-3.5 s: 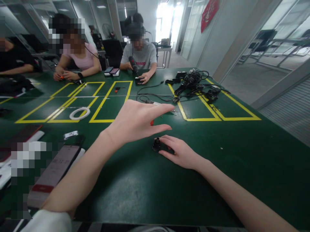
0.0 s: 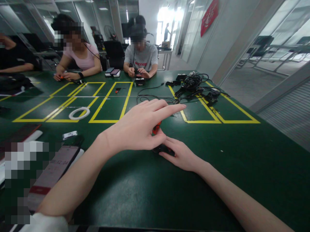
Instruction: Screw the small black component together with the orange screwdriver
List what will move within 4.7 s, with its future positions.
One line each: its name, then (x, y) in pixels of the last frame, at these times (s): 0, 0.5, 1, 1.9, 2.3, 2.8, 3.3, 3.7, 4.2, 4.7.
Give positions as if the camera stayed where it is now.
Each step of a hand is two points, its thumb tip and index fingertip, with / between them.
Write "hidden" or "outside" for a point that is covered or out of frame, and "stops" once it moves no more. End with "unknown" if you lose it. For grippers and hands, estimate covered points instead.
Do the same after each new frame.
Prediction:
left hand: (161, 127)/(186, 109) (162, 125)/(180, 111) (161, 128)/(181, 117) (160, 127)/(180, 116) (160, 124)/(179, 117) (162, 127)/(180, 116) (162, 125)/(181, 114) (161, 126)/(180, 116) stops

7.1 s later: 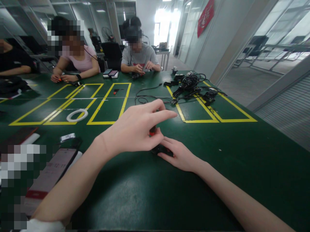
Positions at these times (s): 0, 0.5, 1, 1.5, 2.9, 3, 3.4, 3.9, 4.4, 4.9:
orange and black screwdriver: (153, 130) (155, 130) (155, 130) (158, 120) (152, 120) (154, 119) (155, 121) (154, 120) (154, 123) (154, 126)
left hand: (156, 127)/(175, 118) (158, 125)/(181, 113) (159, 125)/(179, 114) (169, 127)/(170, 126) (162, 107)/(160, 121) (160, 101)/(160, 120) (163, 105)/(169, 118) (168, 114)/(159, 116) (161, 117)/(165, 122) (160, 122)/(171, 119)

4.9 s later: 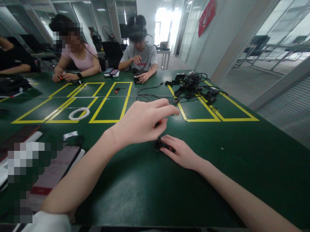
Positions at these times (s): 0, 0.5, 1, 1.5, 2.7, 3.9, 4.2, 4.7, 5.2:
orange and black screwdriver: (157, 124) (157, 126) (159, 125) (158, 125) (158, 127) (158, 128) (158, 128) stops
left hand: (163, 120)/(174, 117) (162, 122)/(177, 117) (165, 123)/(178, 116) (164, 122)/(179, 115) (163, 123)/(182, 115) (164, 123)/(181, 113) (164, 125)/(186, 110) (163, 123)/(185, 110) (163, 124)/(179, 121)

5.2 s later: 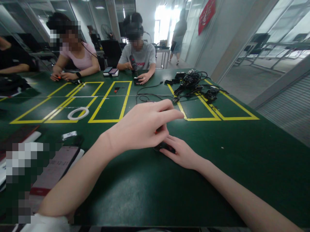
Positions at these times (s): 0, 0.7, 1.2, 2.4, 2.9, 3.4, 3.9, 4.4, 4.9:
orange and black screwdriver: (158, 130) (158, 128) (158, 130) (160, 128) (160, 119) (156, 116) (155, 118) stops
left hand: (162, 123)/(179, 120) (163, 123)/(181, 116) (163, 123)/(180, 117) (165, 124)/(186, 109) (170, 126)/(166, 123) (163, 129)/(162, 124) (161, 136)/(159, 134) (162, 138)/(153, 135) (160, 139)/(155, 137)

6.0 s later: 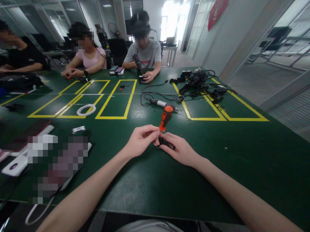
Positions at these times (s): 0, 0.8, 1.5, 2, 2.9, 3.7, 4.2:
orange and black screwdriver: (166, 119) (160, 118) (160, 117) (160, 115) (156, 116) (154, 116) (158, 117)
left hand: (164, 132)/(162, 136) (165, 136)/(154, 137) (166, 133)/(161, 132) (164, 130)/(163, 132) (164, 133)/(158, 132) stops

